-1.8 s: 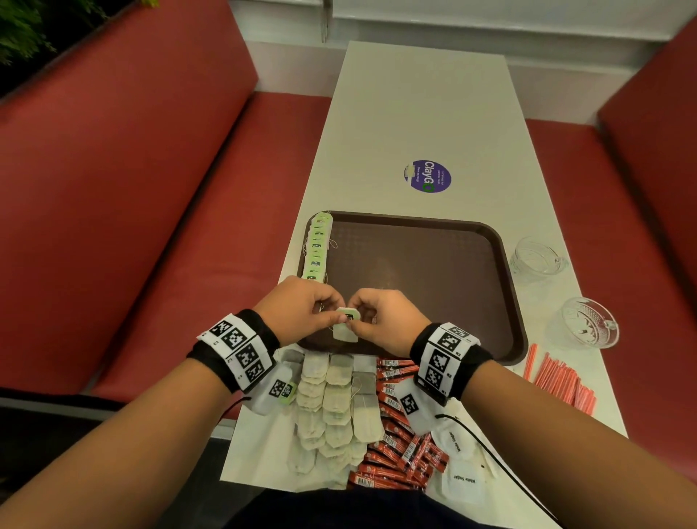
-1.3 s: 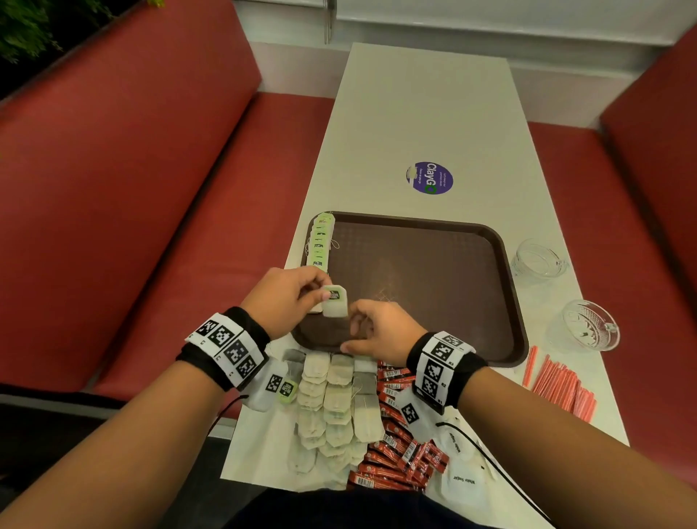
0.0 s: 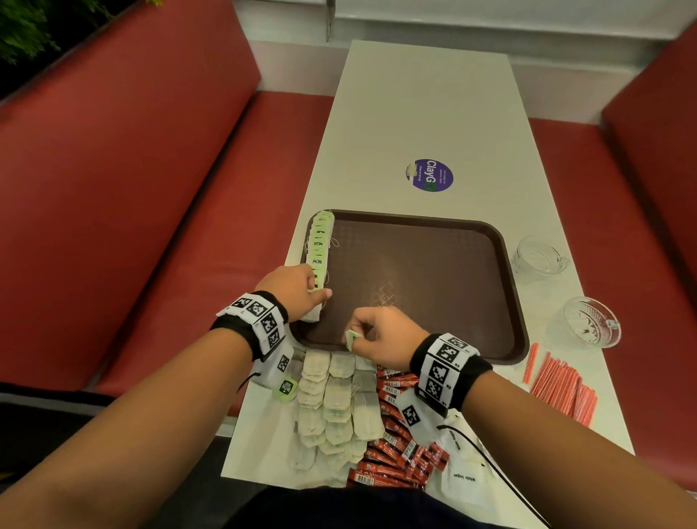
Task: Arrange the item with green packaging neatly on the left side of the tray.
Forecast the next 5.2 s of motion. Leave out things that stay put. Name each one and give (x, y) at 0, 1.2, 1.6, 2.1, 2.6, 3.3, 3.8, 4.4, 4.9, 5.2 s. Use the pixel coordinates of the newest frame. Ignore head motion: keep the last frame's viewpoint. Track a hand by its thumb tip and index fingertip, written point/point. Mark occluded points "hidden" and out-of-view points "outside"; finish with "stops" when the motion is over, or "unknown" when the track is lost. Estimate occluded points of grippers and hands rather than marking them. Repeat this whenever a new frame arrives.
green-tagged tea bag: (289, 383) (328, 314) (342, 303) (332, 291) (309, 312) hidden hidden hidden hidden hidden
green-tagged tea bag: (351, 339) (351, 319) (366, 296) (360, 293) (363, 302) (352, 308) (332, 301) (313, 319) stops
left hand: (330, 291)/(308, 291) (321, 305)/(332, 297) (343, 312)/(341, 301) (326, 282)/(327, 283) (310, 302)/(304, 293) (345, 299)/(338, 297) (327, 284)/(325, 289) (309, 298)/(303, 301) (327, 314)/(305, 311) (323, 350)/(320, 344)
right hand: (348, 340)/(364, 341) (323, 334)/(338, 335) (347, 303)/(349, 302) (342, 303)/(343, 297) (359, 307)/(363, 308) (348, 305)/(351, 304) (347, 315)/(353, 297) (344, 375)/(339, 355) (343, 369)/(338, 361) (346, 362)/(346, 359)

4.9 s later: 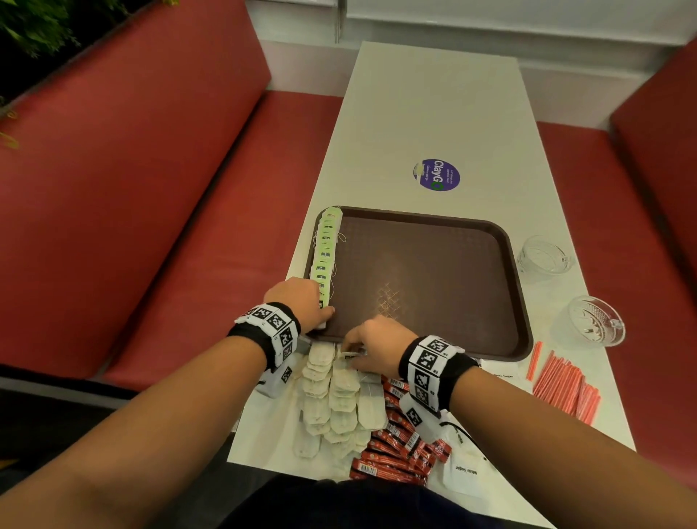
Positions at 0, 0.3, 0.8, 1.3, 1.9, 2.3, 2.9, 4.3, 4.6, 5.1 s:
green-tagged tea bag: (321, 354) (321, 354) (327, 349) (355, 289) (352, 224) (356, 228) hidden hidden hidden hidden
green-tagged tea bag: (347, 357) (349, 352) (366, 324) (378, 301) (397, 280) (397, 278) (392, 265) (347, 221) stops
left hand: (333, 307)/(312, 304) (329, 341)/(326, 336) (325, 339)/(327, 337) (351, 298)/(349, 290) (344, 224)/(338, 216) (353, 236)/(351, 232) (389, 239)/(385, 237) (284, 249)/(284, 250) (318, 340)/(319, 334) (300, 382)/(301, 354)
right hand: (348, 361)/(344, 354) (351, 354)/(351, 351) (357, 330)/(369, 326) (358, 300)/(361, 301) (383, 276)/(390, 271) (388, 278)/(392, 270) (384, 262)/(390, 264) (371, 349)/(368, 332) (353, 354)/(349, 342) (327, 364)/(309, 356)

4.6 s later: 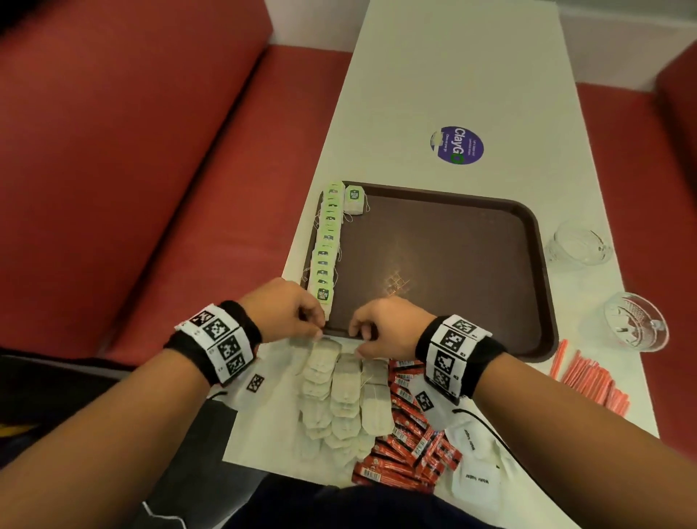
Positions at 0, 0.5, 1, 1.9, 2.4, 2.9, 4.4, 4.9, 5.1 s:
green-tagged tea bag: (298, 351) (291, 353) (288, 337) (339, 288) (355, 265) (358, 202) hidden hidden hidden
green-tagged tea bag: (323, 356) (316, 361) (320, 343) (362, 282) (380, 267) (400, 258) (358, 211) stops
left hand: (320, 334)/(321, 328) (300, 379)/(301, 348) (294, 348)/(296, 328) (341, 292)/(340, 288) (354, 256)/(355, 257) (355, 194)/(352, 188) (359, 203)/(357, 199) (370, 198)/(355, 198) (365, 212)/(351, 207)
right hand: (357, 351)/(353, 337) (329, 361)/(310, 350) (326, 337)/(332, 337) (344, 294)/(346, 283) (361, 274)/(366, 278) (397, 262)/(397, 260) (382, 299)/(386, 293) (390, 344)/(387, 336) (390, 344)/(387, 336)

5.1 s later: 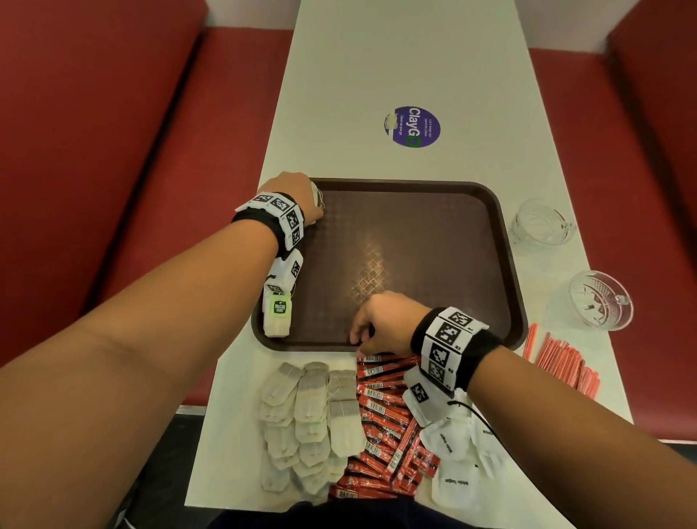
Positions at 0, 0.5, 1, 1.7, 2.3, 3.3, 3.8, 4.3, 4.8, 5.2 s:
green-tagged tea bag: (281, 384) (281, 384) (279, 391) (303, 330) (325, 273) (312, 225) hidden hidden hidden hidden
green-tagged tea bag: hidden hidden (300, 424) (328, 347) (353, 293) (357, 263) (350, 247) (317, 240) (305, 232) (302, 237)
left hand: (318, 210)/(302, 207) (326, 279)/(326, 276) (274, 413)/(285, 382) (300, 312)/(308, 315) (317, 268)/(322, 262) (316, 235)/(314, 214) (351, 250)/(351, 244) (314, 224)/(316, 221) (299, 215)/(297, 213) (320, 231)/(298, 227)
right hand: (356, 353)/(352, 344) (337, 370)/(331, 354) (310, 422)/(308, 406) (326, 324)/(337, 319) (336, 290)/(335, 277) (362, 262)/(362, 270) (348, 246)/(354, 250) (338, 289)/(347, 265) (338, 405)/(339, 371) (336, 399)/(336, 378)

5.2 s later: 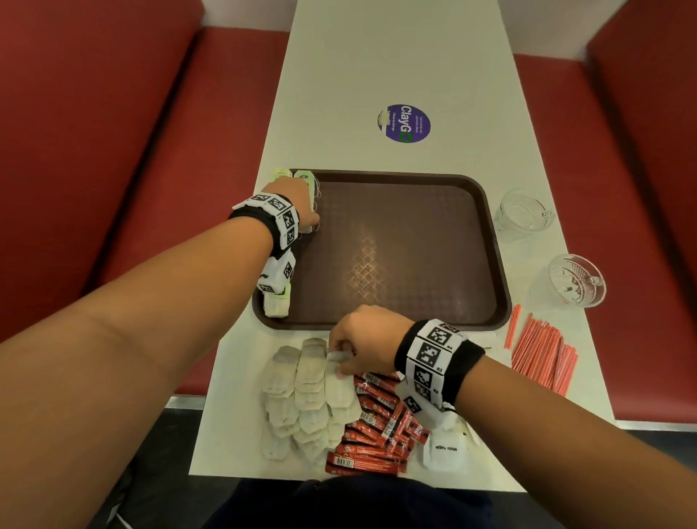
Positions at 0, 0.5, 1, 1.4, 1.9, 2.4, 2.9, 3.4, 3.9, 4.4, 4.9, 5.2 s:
green-tagged tea bag: (340, 378) (334, 350) (333, 317) (328, 290) (324, 265) (315, 229) (304, 224) (306, 229) hidden hidden hidden hidden
green-tagged tea bag: hidden (341, 343) (342, 314) (338, 311) (367, 254) (350, 242) (356, 250) (351, 244) (341, 236) (298, 251) (305, 239) (303, 240)
left hand: (317, 219)/(296, 215) (325, 267)/(317, 266) (324, 327)/(335, 317) (327, 302)/(329, 287) (315, 257)/(317, 256) (306, 215)/(310, 214) (304, 212)/(304, 206) (321, 208)/(305, 199) (340, 225)/(338, 227) (304, 237)/(302, 238) (325, 226)/(301, 216) (330, 229)/(312, 226)
right hand: (333, 372)/(333, 354) (341, 339)/(334, 330) (341, 306)/(329, 299) (332, 307)/(333, 314) (357, 257)/(339, 261) (336, 250)/(333, 242) (351, 257)/(356, 256) (340, 248)/(346, 250) (331, 250)/(344, 258) (346, 316)/(352, 306) (354, 326)/(356, 324) (347, 335)/(347, 322)

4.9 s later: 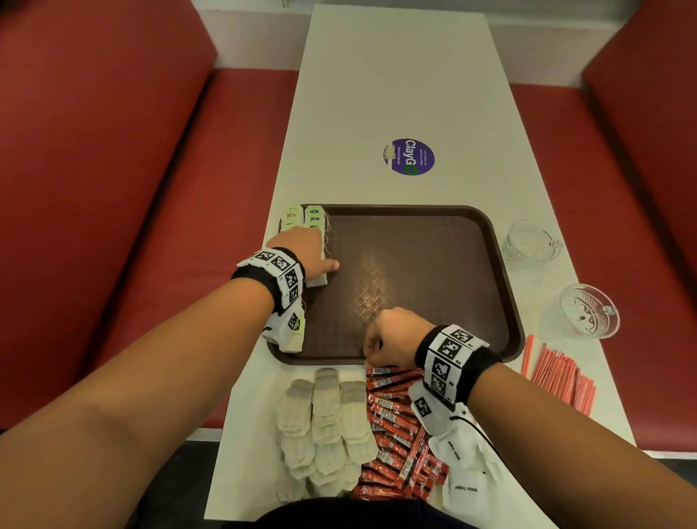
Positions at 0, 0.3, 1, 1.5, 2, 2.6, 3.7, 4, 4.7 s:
green-tagged tea bag: hidden hidden (325, 395) (327, 363) (331, 336) (314, 286) hidden hidden hidden
green-tagged tea bag: hidden hidden (351, 399) (351, 358) (356, 332) (366, 317) (357, 303) (347, 287) (313, 287)
green-tagged tea bag: hidden hidden hidden (356, 353) (358, 332) (367, 314) (368, 288) stops
left hand: (336, 259)/(313, 251) (341, 264)/(324, 262) (324, 420)/(325, 396) (323, 357)/(325, 354) (328, 331)/(331, 331) (314, 274)/(311, 269) (354, 290)/(347, 287) (341, 277)/(341, 277) (314, 264)/(309, 261)
right hand: (368, 360)/(369, 358) (361, 371)/(361, 357) (357, 418)/(347, 398) (353, 358)/(369, 363) (334, 343)/(337, 339) (358, 328)/(350, 321) (348, 296)/(355, 295) (344, 298)/(350, 292) (356, 294)/(354, 293)

